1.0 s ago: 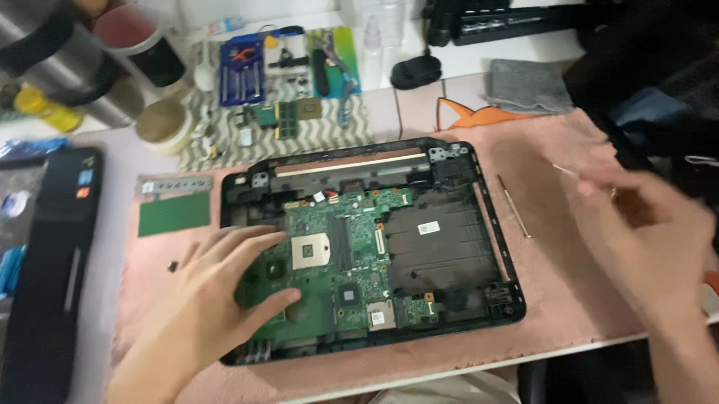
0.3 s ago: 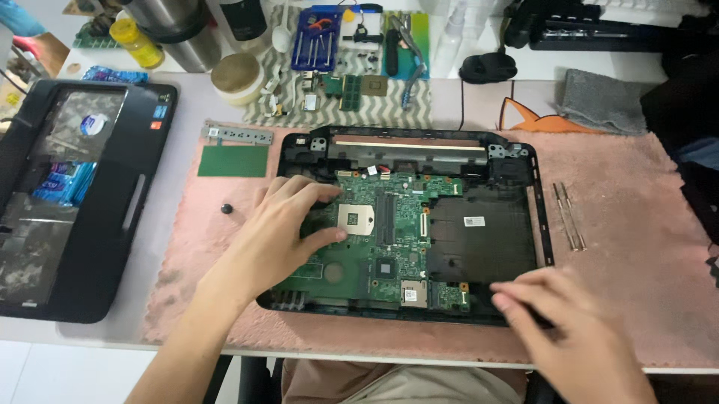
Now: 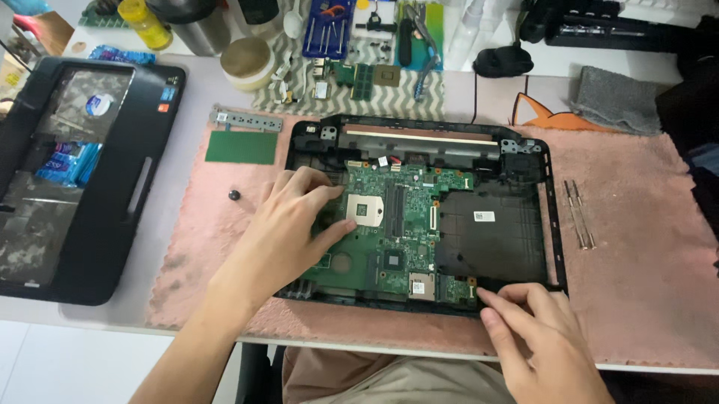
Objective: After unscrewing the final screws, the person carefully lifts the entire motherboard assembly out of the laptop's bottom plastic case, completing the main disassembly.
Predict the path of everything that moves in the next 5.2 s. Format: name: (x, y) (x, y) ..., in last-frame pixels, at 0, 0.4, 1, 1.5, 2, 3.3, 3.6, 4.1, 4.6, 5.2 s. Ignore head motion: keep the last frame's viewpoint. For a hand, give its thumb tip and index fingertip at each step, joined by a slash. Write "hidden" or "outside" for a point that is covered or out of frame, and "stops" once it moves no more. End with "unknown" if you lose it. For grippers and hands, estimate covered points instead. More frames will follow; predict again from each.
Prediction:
green laptop motherboard: (388, 228) (387, 228) (389, 229) (390, 228) (391, 232) (473, 274) (510, 296) (503, 259) (497, 245) (484, 253)
left hand: (352, 230)/(340, 198) (356, 232)/(341, 197) (357, 229)/(339, 196) (356, 230)/(338, 200) (355, 234)/(339, 202) (418, 287)/(425, 285) (409, 281)/(416, 288) (436, 243)/(422, 223) (432, 230)/(431, 200) (423, 236)/(427, 203)
right hand: (490, 322)/(482, 295) (488, 317)/(476, 297) (493, 318)/(483, 307) (429, 316)/(429, 275) (474, 273)/(467, 254) (552, 269)/(520, 244) (598, 352)/(562, 283) (545, 315)/(561, 293) (563, 296)/(555, 299) (548, 283)/(562, 323)

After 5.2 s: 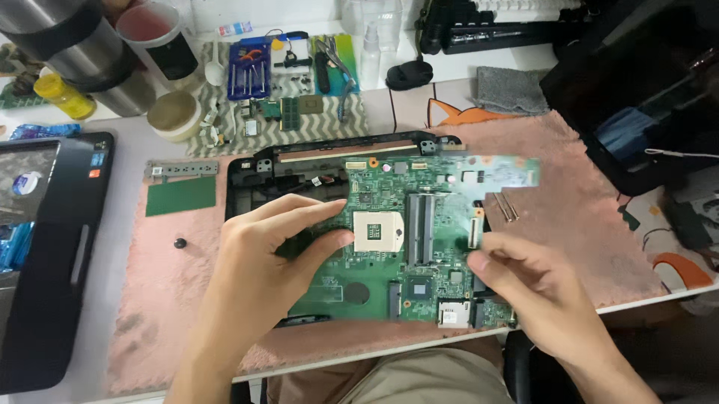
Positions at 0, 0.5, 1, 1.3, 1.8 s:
green laptop motherboard: (411, 245) (447, 240) (478, 257) (582, 219) (584, 219)
left hand: (349, 241)/(349, 211) (336, 239)/(345, 221) (342, 244)/(367, 232) (247, 227)/(252, 230) (214, 235)/(220, 235)
right hand: (474, 258)/(493, 291) (515, 249)/(503, 254) (547, 282)/(540, 282) (635, 270)/(640, 284) (634, 276)/(627, 278)

